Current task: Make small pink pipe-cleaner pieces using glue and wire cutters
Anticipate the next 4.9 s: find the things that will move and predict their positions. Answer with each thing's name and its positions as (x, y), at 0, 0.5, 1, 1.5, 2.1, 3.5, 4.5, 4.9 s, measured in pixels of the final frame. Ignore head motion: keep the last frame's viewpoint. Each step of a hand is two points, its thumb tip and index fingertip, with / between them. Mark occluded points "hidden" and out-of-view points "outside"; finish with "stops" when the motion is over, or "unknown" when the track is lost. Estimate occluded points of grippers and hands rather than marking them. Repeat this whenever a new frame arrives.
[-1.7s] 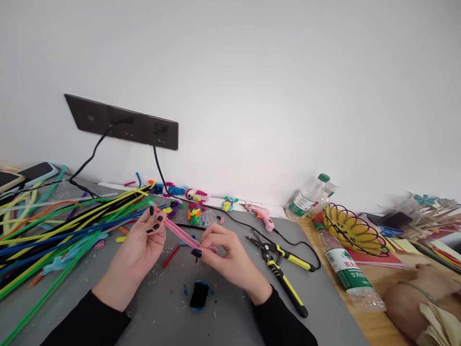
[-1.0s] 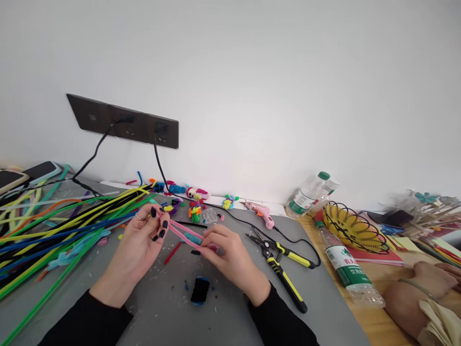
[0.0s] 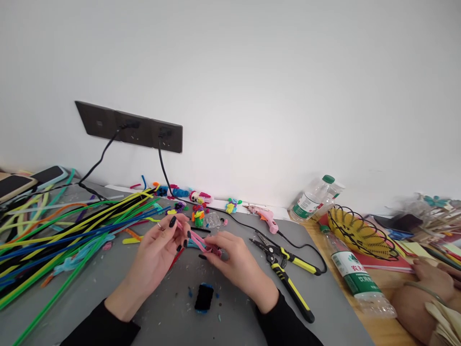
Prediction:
left hand: (183, 222)/(185, 220) (188, 221)/(192, 214) (187, 220)/(190, 219) (187, 221)/(192, 216) (185, 221)/(191, 214) (183, 207)/(185, 214) (183, 217)/(186, 216) (182, 216)/(181, 215)
right hand: (203, 253)/(200, 247) (207, 248)/(201, 248) (209, 250)/(197, 251) (205, 253)/(199, 255) (207, 252)/(203, 256) (206, 250)/(207, 256) (208, 263)/(210, 263) (205, 266)/(208, 264)

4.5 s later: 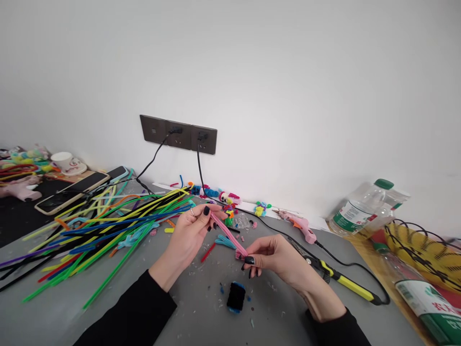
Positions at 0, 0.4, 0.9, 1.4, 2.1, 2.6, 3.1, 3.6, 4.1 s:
folded pink pipe cleaner: (225, 232) (225, 232) (232, 221) (224, 222) (227, 227) (224, 233) (229, 234) (229, 232) (229, 228)
left hand: (219, 209)/(220, 210) (217, 208)/(216, 209) (217, 207)/(218, 204) (231, 220)/(225, 220) (233, 223)/(226, 235) (235, 231)/(226, 243) (231, 224)/(219, 248) (231, 222)/(225, 236) (231, 219)/(224, 230)
right hand: (241, 259)/(241, 261) (239, 261)/(240, 261) (254, 232)/(247, 229) (244, 235)/(239, 233) (245, 238)/(238, 249) (242, 240)/(234, 240) (246, 239)/(234, 240) (248, 237)/(236, 237) (249, 236)/(238, 237)

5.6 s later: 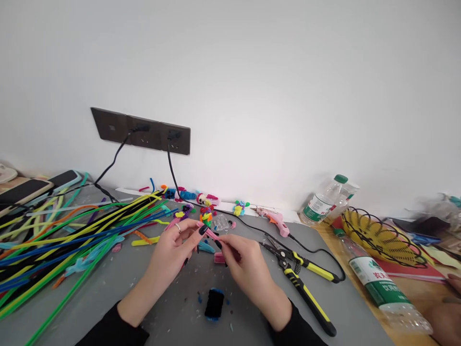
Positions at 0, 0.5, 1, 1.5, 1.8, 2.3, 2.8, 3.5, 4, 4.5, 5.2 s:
left hand: (211, 227)/(205, 230) (205, 224)/(200, 233) (204, 223)/(200, 227) (204, 223)/(207, 223) (203, 221)/(207, 219) (201, 219)/(203, 227) (198, 221)/(191, 233) (207, 227)/(197, 245) (209, 228)/(200, 246) (210, 227)/(202, 244) (209, 224)/(203, 240)
right hand: (223, 243)/(212, 248) (212, 244)/(204, 260) (211, 239)/(202, 257) (208, 240)/(202, 253) (208, 240)/(202, 253) (209, 240)/(204, 255) (211, 238)/(211, 255) (223, 242)/(216, 253) (218, 245)/(210, 248) (223, 248)/(222, 261) (221, 245)/(212, 245)

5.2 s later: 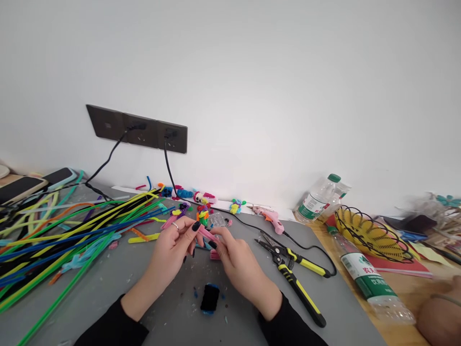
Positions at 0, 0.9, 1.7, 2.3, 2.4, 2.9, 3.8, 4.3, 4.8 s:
folded pink pipe cleaner: (204, 232) (203, 234) (206, 238) (204, 242) (203, 241) (200, 239) (199, 240) (205, 232) (205, 231)
left hand: (205, 221)/(199, 236) (202, 223)/(194, 242) (209, 228)/(198, 258) (201, 230)/(197, 259) (200, 229)/(195, 260) (198, 226)/(196, 259) (198, 228)/(190, 261) (205, 227)/(200, 237) (206, 226)/(204, 232)
right hand: (217, 241)/(208, 241) (220, 245)/(215, 247) (222, 246)/(215, 250) (220, 248)/(212, 253) (219, 249)/(211, 254) (219, 248)/(212, 255) (214, 246)/(209, 254) (215, 241)/(213, 247) (212, 243)/(211, 250)

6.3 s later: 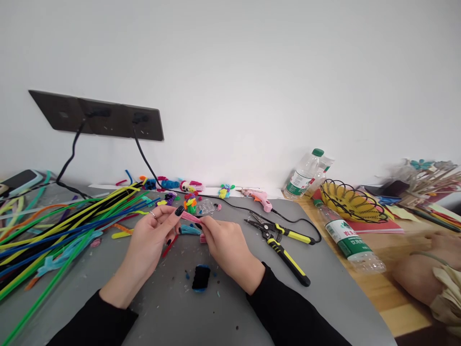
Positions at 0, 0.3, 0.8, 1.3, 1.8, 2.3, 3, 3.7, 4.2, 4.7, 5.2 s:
folded pink pipe cleaner: (189, 217) (187, 218) (189, 223) (191, 224) (191, 227) (190, 227) (186, 230) (187, 227) (182, 226) stops
left hand: (186, 208)/(175, 213) (183, 207)/(177, 209) (187, 212)/(178, 233) (188, 214)/(181, 238) (194, 220)/(181, 249) (192, 217)/(183, 256) (186, 215)/(176, 258) (185, 219)/(178, 252) (181, 216)/(174, 251) (185, 217)/(180, 237) (183, 219)/(171, 254)
right hand: (203, 225)/(203, 233) (204, 224)/(202, 234) (208, 225)/(203, 233) (198, 227)/(195, 225) (196, 229)/(191, 229) (197, 229)/(189, 231) (193, 230)/(185, 235) (201, 227)/(189, 231) (197, 228)/(198, 242) (197, 231)/(202, 244) (198, 228)/(204, 237)

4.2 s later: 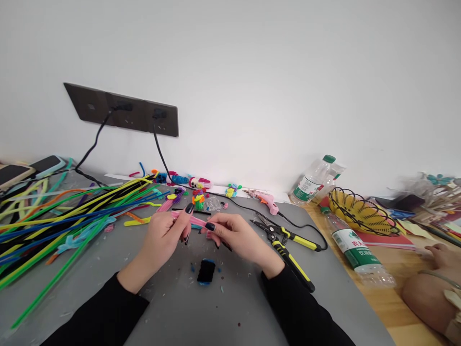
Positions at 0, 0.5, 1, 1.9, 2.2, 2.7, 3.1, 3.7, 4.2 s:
folded pink pipe cleaner: (192, 219) (190, 221) (191, 222) (186, 225) (180, 223) (179, 230) (186, 225) stops
left hand: (192, 210)/(183, 242) (195, 211)/(189, 230) (194, 213)/(181, 245) (203, 219)/(189, 243) (198, 219)/(185, 240) (203, 221)/(189, 242) (201, 217)/(190, 240) (199, 221)/(182, 241) (199, 216)/(185, 240)
right hand: (206, 223)/(205, 237) (206, 226)/(209, 239) (207, 223)/(212, 232) (209, 228)/(202, 233) (209, 228)/(200, 230) (201, 229)/(199, 237) (203, 228)/(204, 236) (207, 233)/(196, 231) (208, 226)/(205, 234)

